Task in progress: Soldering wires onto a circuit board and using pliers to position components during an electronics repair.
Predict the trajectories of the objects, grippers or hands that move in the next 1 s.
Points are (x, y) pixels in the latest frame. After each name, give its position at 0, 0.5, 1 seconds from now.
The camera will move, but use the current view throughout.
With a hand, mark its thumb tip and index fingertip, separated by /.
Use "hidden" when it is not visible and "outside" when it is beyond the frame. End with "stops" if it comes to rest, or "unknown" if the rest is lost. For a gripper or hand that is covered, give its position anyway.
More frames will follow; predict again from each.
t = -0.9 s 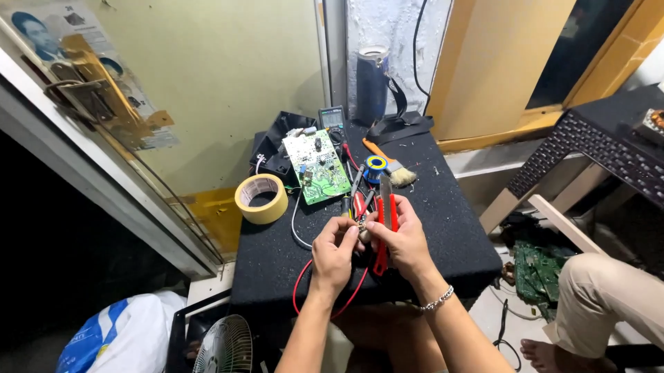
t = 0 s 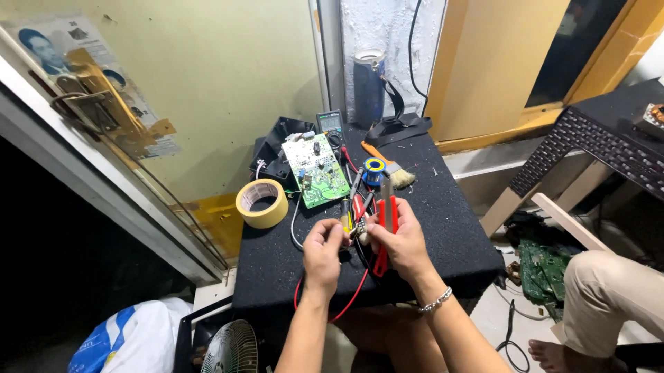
left hand: (344, 228)/(348, 228) (358, 230)/(357, 228) (353, 228)/(353, 228)

